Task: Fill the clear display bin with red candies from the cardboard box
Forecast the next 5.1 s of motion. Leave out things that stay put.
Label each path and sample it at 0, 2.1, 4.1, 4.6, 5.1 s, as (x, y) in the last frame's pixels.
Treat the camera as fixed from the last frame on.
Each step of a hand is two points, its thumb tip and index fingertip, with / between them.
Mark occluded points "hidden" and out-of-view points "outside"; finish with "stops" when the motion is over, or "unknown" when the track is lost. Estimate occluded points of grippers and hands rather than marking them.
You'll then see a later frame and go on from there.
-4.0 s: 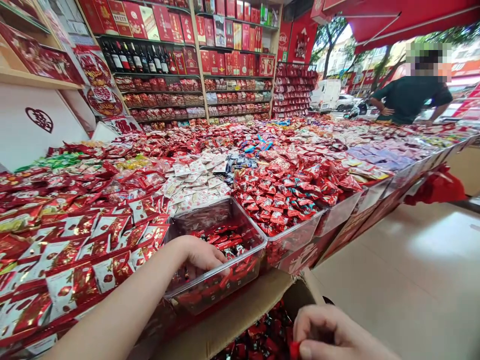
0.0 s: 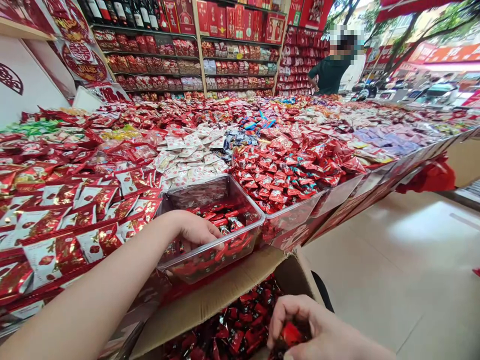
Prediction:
left hand: (228, 251)/(223, 255) (219, 249)/(218, 256) (215, 253)/(208, 255) unknown
right hand: outside/(279, 335) (218, 210)/(213, 211) unknown

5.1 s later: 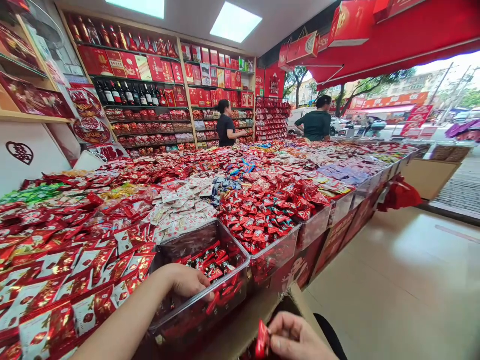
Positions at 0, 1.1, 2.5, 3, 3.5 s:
red wrapped candy: (262, 340) (239, 258) hidden hidden hidden
left hand: (213, 303)/(202, 306) (218, 300)/(213, 308) (213, 311)/(210, 313) (210, 311)/(207, 307) (215, 303)/(209, 303)
right hand: (261, 347)/(264, 344) (243, 276)/(243, 270) outside unknown

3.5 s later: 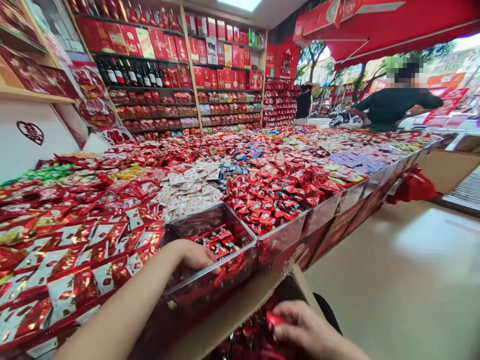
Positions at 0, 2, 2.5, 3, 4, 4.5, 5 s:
right hand: (272, 331)/(273, 332) (279, 325)/(284, 317) (216, 225)/(213, 224) unknown

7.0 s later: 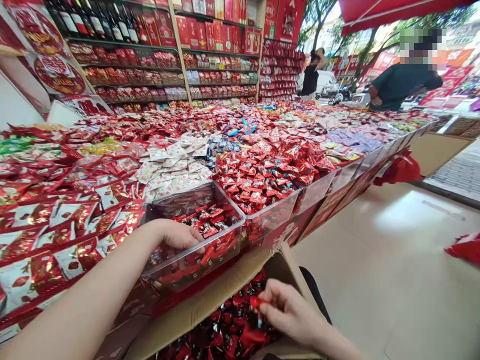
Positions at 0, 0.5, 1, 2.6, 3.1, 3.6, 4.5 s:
red wrapped candy: (257, 308) (258, 299) (260, 287) hidden hidden hidden hidden
left hand: (206, 256)/(204, 255) (202, 257)/(201, 256) (202, 253)/(204, 252) (197, 255)/(198, 259) (194, 253)/(196, 253) (196, 256)/(200, 256) (204, 255)/(205, 254)

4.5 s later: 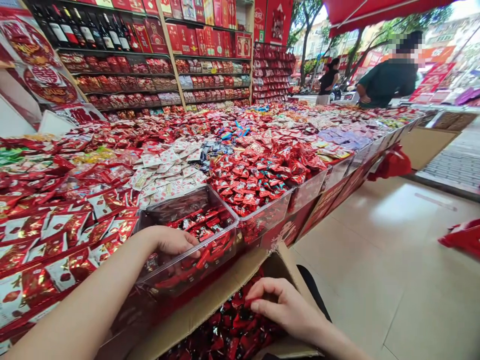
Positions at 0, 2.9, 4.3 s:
right hand: (252, 305)/(250, 304) (276, 313)/(266, 307) (208, 218)/(206, 210)

